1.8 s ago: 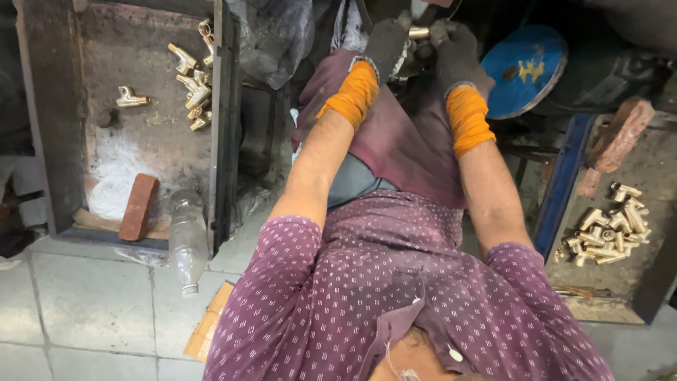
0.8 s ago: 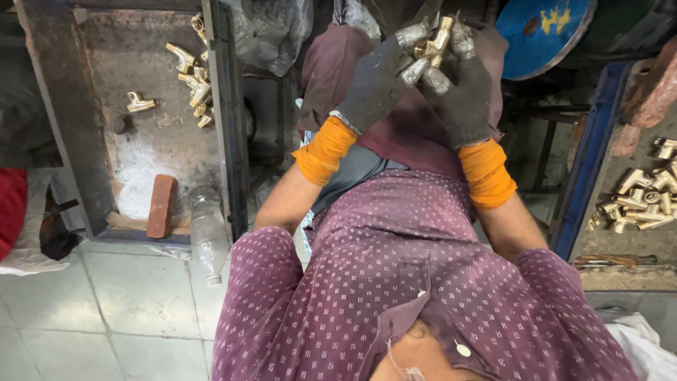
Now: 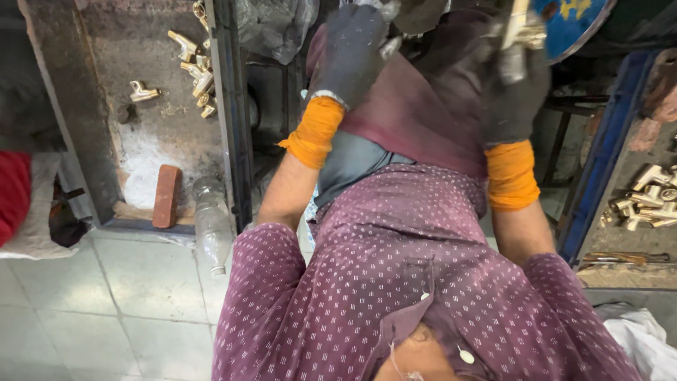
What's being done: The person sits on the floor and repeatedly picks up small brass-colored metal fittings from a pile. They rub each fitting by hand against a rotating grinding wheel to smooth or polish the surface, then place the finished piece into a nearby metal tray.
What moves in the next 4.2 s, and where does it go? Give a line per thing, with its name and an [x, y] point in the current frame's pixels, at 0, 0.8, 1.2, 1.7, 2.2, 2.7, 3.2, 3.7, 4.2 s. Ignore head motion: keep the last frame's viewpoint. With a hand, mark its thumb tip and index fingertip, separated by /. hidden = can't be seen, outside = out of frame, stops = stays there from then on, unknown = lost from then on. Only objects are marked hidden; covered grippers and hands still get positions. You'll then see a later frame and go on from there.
brass tee fitting: [520, 26] [548, 56] [554, 59] [458, 42] [448, 9] outside outside stops
left hand: [394, 40]/[393, 12] [381, 46]/[377, 28] [380, 45]/[374, 31] [424, 35]/[427, 22] outside outside outside outside outside
right hand: [531, 38]/[522, 15] [556, 71]/[543, 53] [565, 75]/[557, 56] [460, 57]/[482, 20] outside outside outside outside outside

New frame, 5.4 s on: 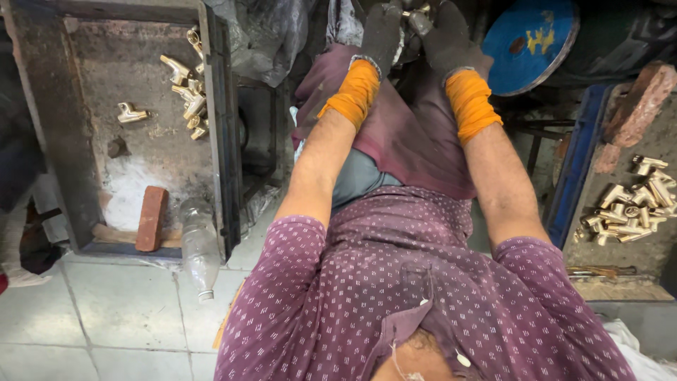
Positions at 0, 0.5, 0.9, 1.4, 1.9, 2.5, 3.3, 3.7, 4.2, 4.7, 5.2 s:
brass tee fitting: [417, 13] [419, 18] [430, 73] [435, 73] [422, 19] [407, 18] [413, 16] [405, 14] [404, 24] [421, 76] [421, 85]
left hand: [394, 8]/[393, 10] [394, 4]/[397, 21] [406, 62]/[411, 52] [410, 73]/[412, 56] [400, 16]/[394, 17] [394, 11]/[395, 22] [393, 11]/[393, 9] [389, 5]/[392, 9] [392, 7]/[390, 15] [397, 74]/[401, 54] [396, 80]/[398, 64]
right hand: [414, 18]/[445, 3] [424, 27]/[441, 0] [427, 93]/[454, 46] [430, 90]/[455, 55] [427, 29]/[447, 18] [419, 19]/[424, 24] [419, 24]/[436, 14] [416, 17]/[417, 22] [415, 23]/[417, 23] [419, 95]/[430, 66] [421, 106]/[428, 79]

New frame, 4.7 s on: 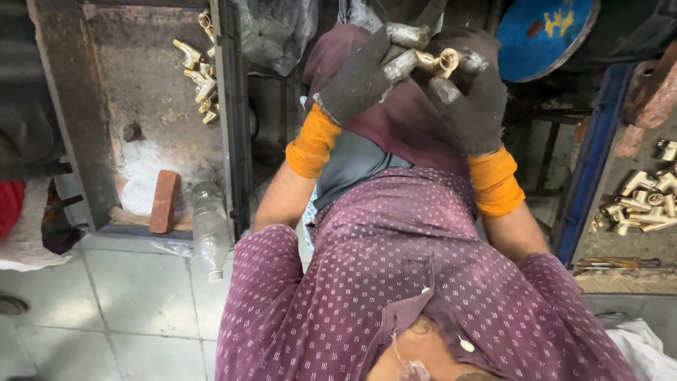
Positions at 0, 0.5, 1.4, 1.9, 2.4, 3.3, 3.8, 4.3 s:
brass tee fitting: [438, 62] [437, 72] hidden hidden [233, 25] stops
left hand: [412, 61]/[417, 40] [410, 67]/[413, 51] [200, 55]/[199, 51] [205, 61]/[199, 53] [324, 90]/[317, 87] [300, 133]/[292, 127] [382, 78]/[394, 50] [389, 83]/[399, 56]
right hand: [434, 83]/[446, 54] [435, 94]/[444, 67] [454, 95]/[460, 77] [507, 70]/[504, 70] [507, 121]/[516, 111] [510, 175]/[521, 160] [609, 187]/[612, 191] [639, 159]/[656, 155]

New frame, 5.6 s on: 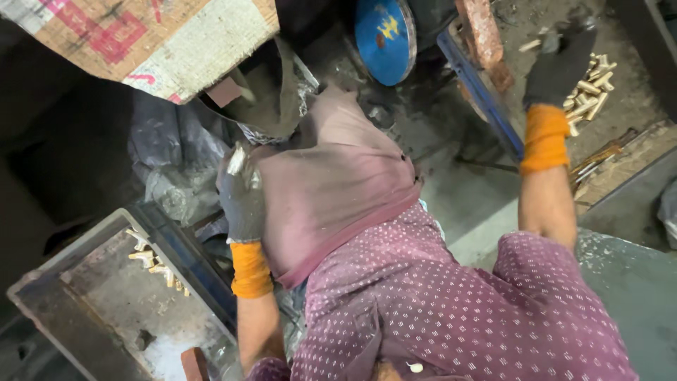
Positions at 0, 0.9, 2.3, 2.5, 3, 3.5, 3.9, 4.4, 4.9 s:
brass tee fitting: hidden [297, 136] [263, 103] [266, 100] [261, 96] [238, 107] [239, 110] [259, 101] [257, 105]
worn reddish polishing compound bar: [480, 29] [480, 29] [290, 147] [266, 148] [263, 145] [348, 69] outside [427, 86] [427, 86]
left hand: [260, 169]/[247, 152] [290, 147]/[284, 128] [252, 114]/[258, 110] [255, 106]/[263, 103] [259, 103]/[265, 98] [228, 121]/[237, 114] [227, 123]/[232, 112] [253, 121]/[248, 108] [246, 110]/[256, 109]
right hand: [552, 29]/[582, 11] [315, 140]/[310, 110] [314, 141]/[309, 114] [281, 134]/[279, 117] [280, 124]/[283, 105] [386, 48]/[362, 61] [463, 14]/outside [370, 48]/[368, 32] [267, 111]/[269, 93]

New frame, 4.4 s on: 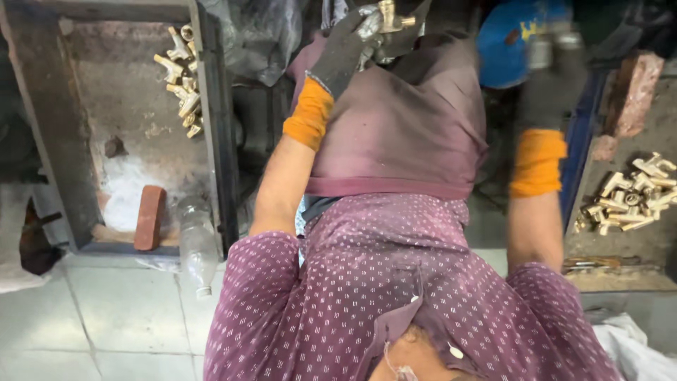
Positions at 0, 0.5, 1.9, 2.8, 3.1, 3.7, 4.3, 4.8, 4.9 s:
brass tee fitting: [392, 18] [399, 21] [396, 20] [403, 22] [402, 23] [394, 22] [395, 21] [399, 22] [398, 31]
left hand: [373, 34]/[375, 16] [383, 17]/[388, 24] [387, 18]/[387, 1] [391, 7]/[399, 29] [390, 7]/[400, 33] [385, 9]/[394, 5] [388, 11]/[394, 9] [385, 8]/[391, 29] [392, 12]/[392, 31]
right hand: [540, 47]/[551, 31] [409, 35]/[421, 18] [406, 28]/[415, 14] [407, 26]/[405, 26] [407, 25]/[404, 23] [400, 25]/[411, 14] [402, 33]/[418, 19] [407, 38]/[417, 30] [398, 28]/[407, 19]

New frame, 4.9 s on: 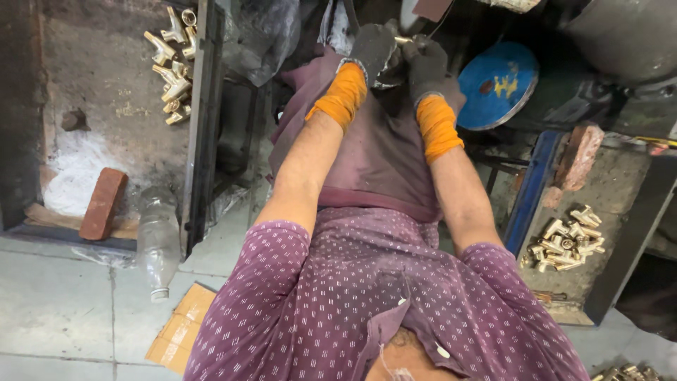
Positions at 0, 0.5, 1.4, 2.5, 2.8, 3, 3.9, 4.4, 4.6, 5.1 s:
brass tee fitting: [403, 40] [416, 26] [405, 33] [423, 69] [415, 83] [421, 70] [405, 33] [410, 34] [409, 36] [399, 37]
left hand: [400, 21]/[396, 39] [406, 21]/[411, 6] [393, 12]/[399, 39] [355, 63]/[356, 39] [398, 66]/[407, 47] [402, 53]/[409, 37] [388, 22]/[389, 27] [391, 23]/[390, 25] [392, 25]/[392, 30] [388, 22]/[388, 26]
right hand: [406, 37]/[414, 31] [424, 41]/[436, 22] [421, 35]/[426, 29] [425, 89]/[440, 51] [434, 92]/[422, 54] [427, 85]/[430, 54] [411, 38]/[412, 37] [409, 49]/[430, 21] [410, 41]/[423, 19] [409, 38]/[408, 35]

